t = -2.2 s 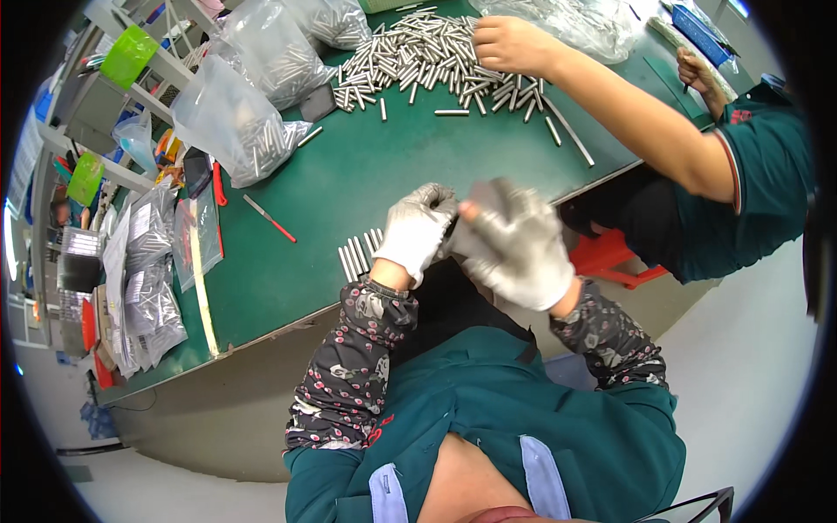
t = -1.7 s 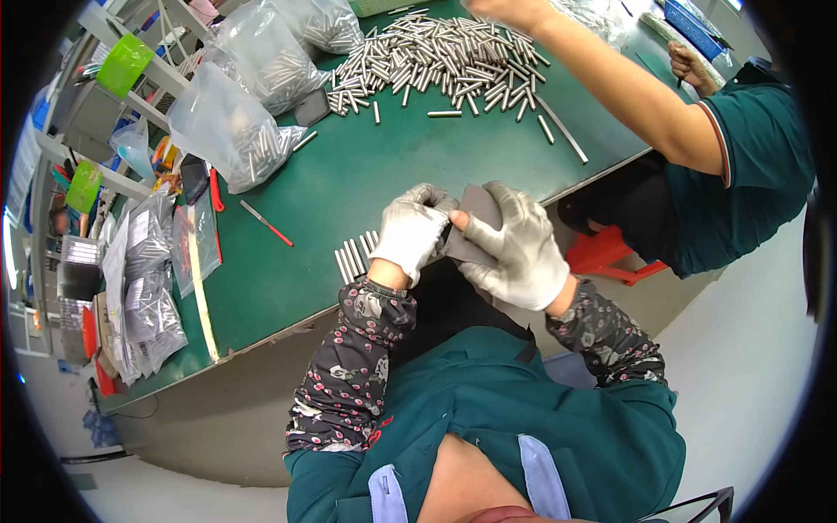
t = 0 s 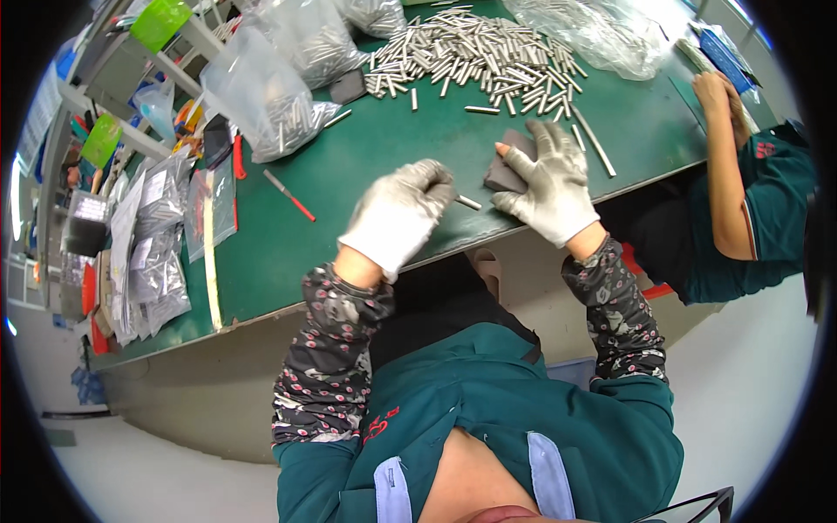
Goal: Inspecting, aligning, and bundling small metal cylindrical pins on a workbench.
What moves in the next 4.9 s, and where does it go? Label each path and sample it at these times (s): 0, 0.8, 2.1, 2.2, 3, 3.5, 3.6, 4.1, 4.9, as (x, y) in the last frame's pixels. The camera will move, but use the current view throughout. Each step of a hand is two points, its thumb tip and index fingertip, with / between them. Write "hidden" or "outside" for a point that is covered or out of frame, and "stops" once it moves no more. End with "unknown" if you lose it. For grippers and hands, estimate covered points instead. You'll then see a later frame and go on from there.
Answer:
gray sanding block: (511, 162) (326, 166) stops
bunch of metal pins: hidden (391, 241) (404, 258) (404, 257) (413, 247) (415, 255) stops
left hand: (447, 197)/(443, 188) (404, 277)/(381, 214) (430, 291)/(425, 229) (429, 291)/(425, 230) (435, 282)/(431, 194) (434, 285)/(434, 217) stops
right hand: (502, 194)/(508, 146) (430, 252)/(425, 234) (355, 115)/(357, 116) (363, 117)/(365, 117) (451, 194)/(455, 185) (576, 125)/(576, 116) (574, 120)/(563, 111) (564, 134)/(552, 125) (557, 125)/(549, 108)

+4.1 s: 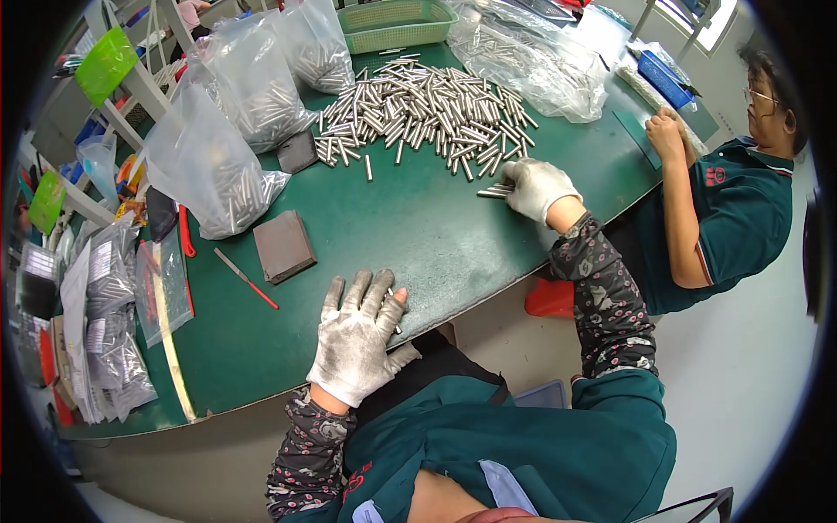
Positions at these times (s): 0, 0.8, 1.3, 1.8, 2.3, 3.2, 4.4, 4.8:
bunch of metal pins: (385, 331) (384, 331) (385, 331) (385, 332) (385, 331) (398, 291) (374, 303) (391, 304)
handful of metal pins: (497, 190) (501, 174) (496, 169) (484, 172) (463, 166) (438, 268) (455, 249) hidden
left hand: (409, 356)/(401, 295) (407, 358)/(402, 295) (409, 357)/(403, 294) (408, 357)/(400, 296) (409, 356)/(401, 295) (429, 312)/(396, 241) (407, 271)/(415, 263) (400, 340)/(386, 258)
right hand: (518, 190)/(505, 182) (509, 181)/(501, 164) (501, 179)/(501, 164) (494, 178)/(479, 167) (454, 179)/(464, 163) (442, 292)/(439, 255) (454, 254)/(454, 235) (417, 317)/(396, 258)

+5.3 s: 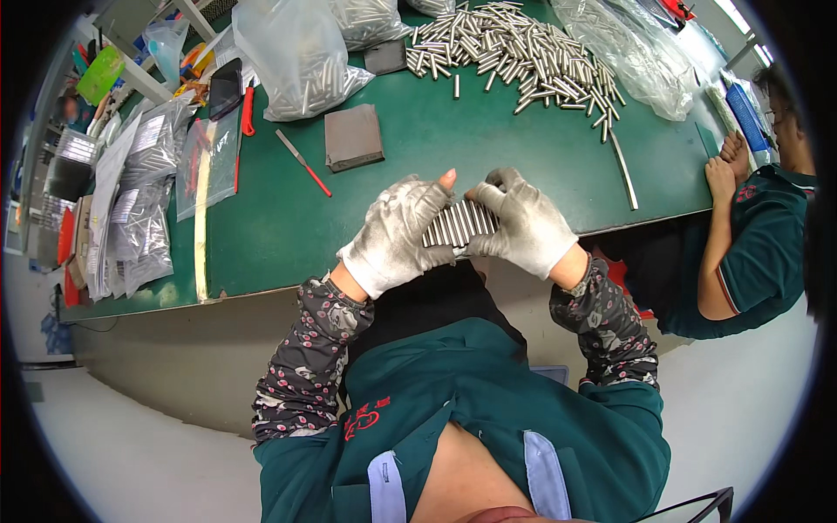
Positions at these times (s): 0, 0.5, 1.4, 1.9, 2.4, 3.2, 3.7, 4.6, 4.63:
bunch of metal pins: (452, 226) (463, 223) (470, 220) (483, 218) (457, 220) (451, 219) (488, 215) stops
small handful of metal pins: hidden hidden hidden hidden (608, 134) (562, 130) (532, 202) hidden hidden
left hand: (451, 258)/(457, 170) (452, 272)/(457, 194) (438, 271)/(439, 185) (491, 243)/(490, 179) (515, 274)/(533, 218) (517, 275)/(532, 219) (522, 259)/(522, 164) (458, 260)/(483, 181) (454, 260)/(481, 185)
right hand: (471, 249)/(473, 193) (502, 251)/(502, 191) (531, 233)/(537, 210) (531, 237)/(540, 217) (612, 139)/(607, 130) (575, 137)/(574, 129) (546, 212)/(547, 175) (536, 237)/(531, 188) (534, 237)/(530, 189)

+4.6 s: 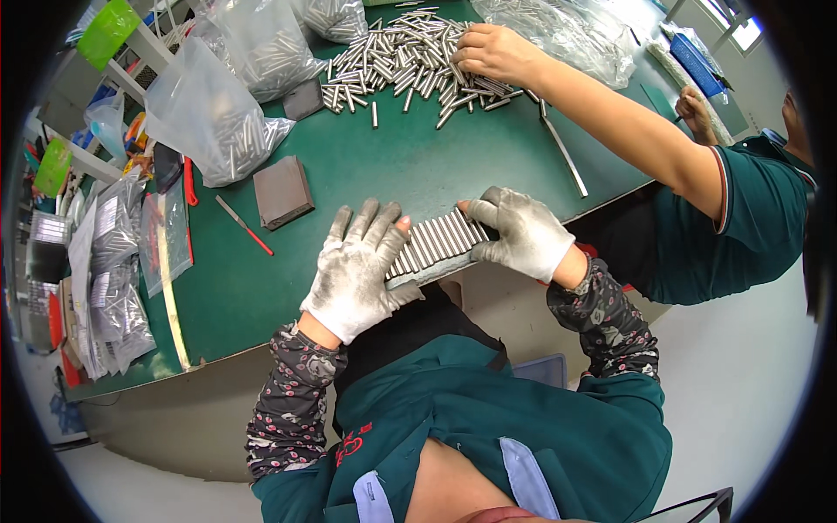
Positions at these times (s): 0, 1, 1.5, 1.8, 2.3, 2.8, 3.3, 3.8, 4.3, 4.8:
bunch of metal pins: (429, 243) (422, 245) (394, 265) (394, 265) (394, 265) (394, 265) (413, 248) (412, 248) (417, 246) (394, 254)
single metal pin: hidden hidden (400, 230) (388, 222) (397, 225) (460, 190) (479, 225) hidden hidden hidden
left hand: (404, 291)/(411, 214) (403, 272)/(391, 206) (385, 216)/(385, 206) (384, 214)/(383, 212) (371, 217)/(369, 209) (366, 227)/(369, 197) (360, 296)/(340, 250) (374, 281)/(358, 238) (370, 229)/(362, 224) (380, 269)/(361, 249)
right hand: (480, 251)/(466, 204) (474, 244)/(460, 204) (415, 247)/(401, 199) (390, 228)/(396, 222) (409, 200)/(402, 210) (474, 204)/(475, 202) (488, 219)/(497, 212) (472, 248)/(468, 202) (471, 237)/(472, 200) (414, 228)/(413, 212)

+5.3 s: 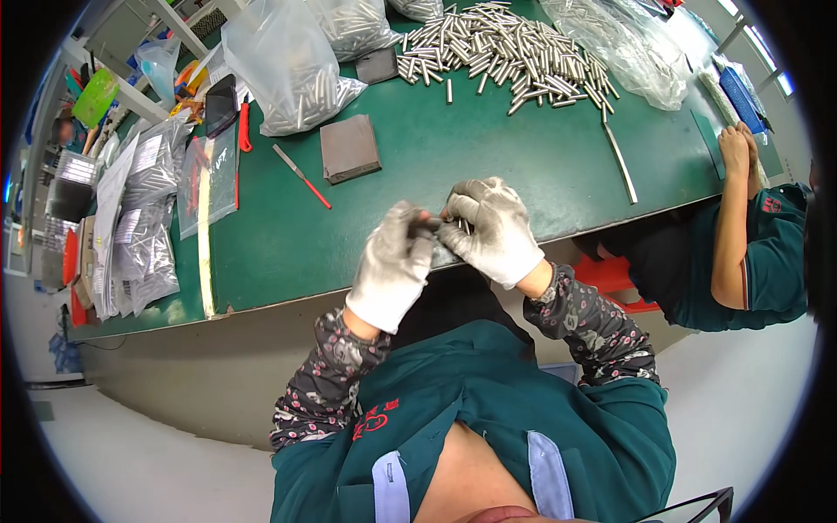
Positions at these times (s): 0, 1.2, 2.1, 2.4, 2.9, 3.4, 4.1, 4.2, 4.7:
bunch of metal pins: (458, 226) (441, 304) (398, 280) (404, 285) (402, 284) (412, 283) (417, 293) (418, 292) (406, 266)
left hand: (423, 240)/(428, 225) (471, 299)/(470, 288) (405, 275)/(417, 238) (414, 271)/(429, 244) (424, 269)/(432, 240) (421, 275)/(431, 245) (421, 276)/(432, 246) (406, 278)/(432, 245) (436, 284)/(428, 245)
right hand: (446, 230)/(452, 216) (454, 273)/(410, 263) (401, 314)/(374, 252) (403, 309)/(377, 249) (409, 306)/(378, 237) (414, 304)/(385, 250) (418, 307)/(386, 252) (420, 308)/(390, 252) (426, 301)/(423, 210)

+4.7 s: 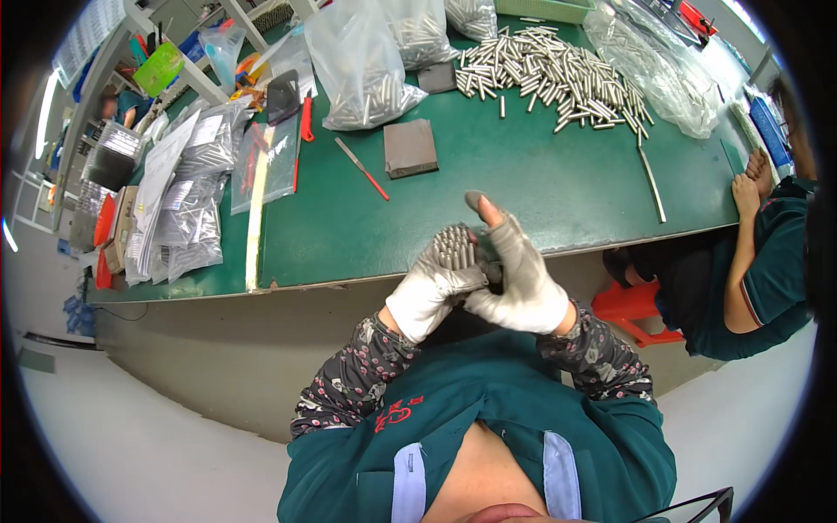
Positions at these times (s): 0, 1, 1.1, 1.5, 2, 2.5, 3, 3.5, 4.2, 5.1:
bunch of metal pins: (456, 255) (464, 209) (476, 181) (474, 167) (404, 137) (404, 132) (401, 128) (403, 125) (410, 135) (468, 129)
left hand: (483, 275)/(477, 240) (485, 242)/(456, 161) (467, 230)/(443, 161) (406, 188)/(403, 157) (409, 198)/(409, 170) (411, 201)/(413, 171) (412, 200)/(412, 170) (411, 200)/(412, 171) (412, 199)/(412, 166) (411, 191)/(404, 154)
right hand: (471, 291)/(479, 202) (456, 169)/(459, 169) (468, 145)/(478, 149) (456, 162)/(465, 159) (389, 134)/(396, 129) (393, 130)/(398, 127) (391, 126)/(396, 123) (392, 124)/(399, 122) (390, 127)/(400, 123) (452, 101)/(453, 109)

